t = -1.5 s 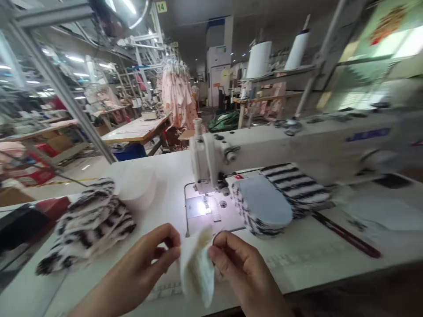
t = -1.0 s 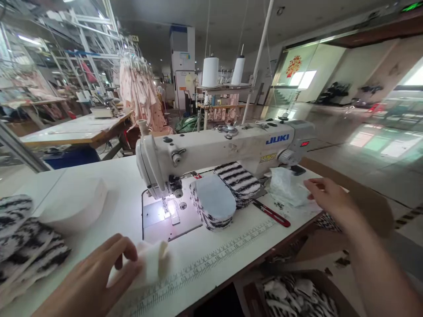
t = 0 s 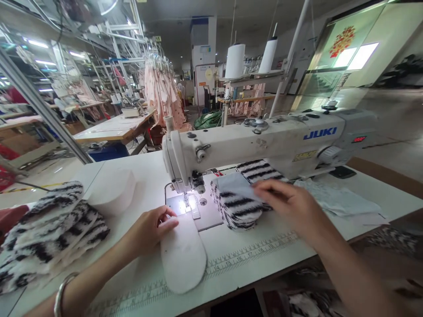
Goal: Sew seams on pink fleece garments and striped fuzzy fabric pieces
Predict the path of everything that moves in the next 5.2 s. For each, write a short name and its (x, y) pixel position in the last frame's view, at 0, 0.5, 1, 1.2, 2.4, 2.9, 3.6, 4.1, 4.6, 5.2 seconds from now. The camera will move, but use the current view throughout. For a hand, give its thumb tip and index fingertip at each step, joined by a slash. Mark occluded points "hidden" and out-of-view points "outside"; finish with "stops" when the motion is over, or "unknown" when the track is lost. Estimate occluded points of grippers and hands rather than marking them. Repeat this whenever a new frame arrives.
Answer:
white oval lining piece: (183, 254) (182, 252) (182, 257) (174, 235) hidden hidden hidden hidden hidden hidden
pale blue oval paper: (237, 186) (392, 166) (327, 195) stops
striped fuzzy fabric piece: (239, 209) (239, 209) (234, 200) (228, 199) (175, 249) (180, 247) (180, 234) (179, 224) (173, 220) (175, 205)
left hand: (179, 220)/(175, 221) (169, 239)/(169, 222) (180, 269)/(188, 258) (199, 257)/(218, 254) (175, 232)/(174, 220) (177, 218)/(174, 223) (176, 233)/(189, 215) (173, 223)/(186, 206) (168, 233)/(178, 236) (171, 222)/(178, 225)
right hand: (260, 187)/(262, 191) (385, 183)/(381, 179) (249, 197)/(247, 202) (243, 192)/(240, 195) (194, 248)/(186, 239) (201, 249)/(189, 229) (205, 236)/(187, 220) (201, 227)/(183, 212) (208, 258)/(185, 238) (199, 241)/(181, 228)

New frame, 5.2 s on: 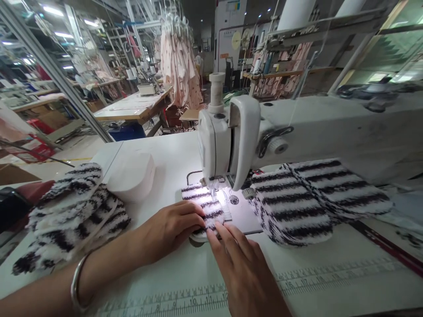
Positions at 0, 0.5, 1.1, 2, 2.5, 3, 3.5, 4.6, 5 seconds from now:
striped fuzzy fabric piece: (205, 207) (197, 196) (194, 199) (202, 217) (211, 214) (203, 205) (200, 198) (191, 186) (157, 275)
left hand: (199, 226)/(206, 229) (199, 211)/(206, 212) (196, 206)/(212, 210) (195, 216)/(209, 213) (207, 217)/(213, 208) (212, 235)/(215, 228) (214, 222)/(220, 220) (190, 201)/(194, 204) (166, 281)/(153, 238)
right hand: (236, 256)/(209, 232) (236, 232)/(209, 216) (230, 240)/(209, 215) (241, 227)/(213, 210) (230, 221)/(213, 212) (265, 256)/(231, 224) (238, 232)/(218, 215) (222, 243)/(214, 231) (167, 299)/(151, 294)

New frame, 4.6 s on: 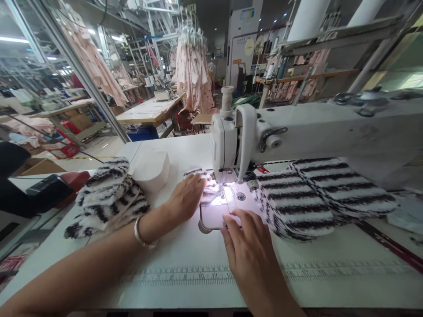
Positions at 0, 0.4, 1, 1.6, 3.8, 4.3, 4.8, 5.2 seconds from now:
white oval lining piece: hidden (186, 232) (219, 284) hidden hidden hidden hidden hidden
striped fuzzy fabric piece: (201, 183) (162, 257) (196, 262) (202, 264) (125, 202) stops
white oval lining piece: (151, 167) (151, 167) (151, 167) (151, 167) (184, 180) (217, 214) hidden hidden
striped fuzzy fabric piece: (294, 202) (294, 202) (294, 202) (294, 202) (294, 202) (296, 201) (230, 255) (209, 235)
left hand: (200, 194)/(204, 197) (180, 250)/(170, 217) (204, 282)/(202, 280) (177, 257)/(201, 266) (179, 181)/(184, 183) (267, 250)/(271, 256) (229, 229)/(230, 224) (203, 216)/(198, 217)
right hand: (228, 229)/(221, 220) (183, 258)/(171, 254) (216, 229)/(222, 255) (183, 218)/(196, 234) unknown

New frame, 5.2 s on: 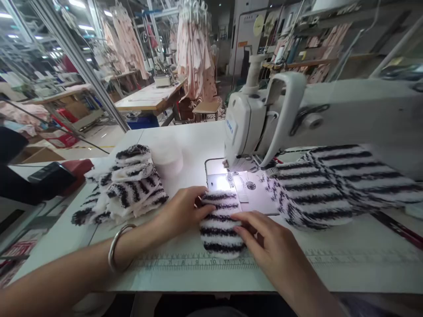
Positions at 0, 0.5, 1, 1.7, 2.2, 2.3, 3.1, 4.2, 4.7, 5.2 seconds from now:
striped fuzzy fabric piece: (221, 223) (222, 219) (224, 223) (231, 218) (229, 209) (230, 209) (224, 191) (216, 180) (222, 194) (226, 197)
left hand: (216, 204)/(210, 206) (220, 200)/(211, 195) (221, 192)/(214, 196) (226, 209)/(240, 198) (222, 199)/(235, 187) (223, 200)/(235, 188) (222, 205)/(229, 208) (219, 188)/(227, 188) (224, 194)/(229, 189) (222, 199)/(232, 193)
right hand: (240, 221)/(231, 216) (243, 220)/(230, 210) (247, 228)/(233, 206) (256, 222)/(237, 200) (255, 207)/(235, 189) (257, 208)/(234, 188) (253, 236)/(230, 212) (247, 216)/(227, 196) (258, 206)/(231, 192) (258, 200)/(236, 197)

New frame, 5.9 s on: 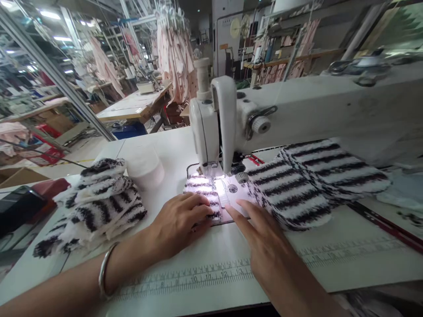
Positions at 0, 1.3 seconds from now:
striped fuzzy fabric piece: (202, 197) (192, 175)
left hand: (211, 219)/(214, 215) (198, 191)/(202, 190)
right hand: (259, 232)/(227, 207) (242, 230)/(215, 208)

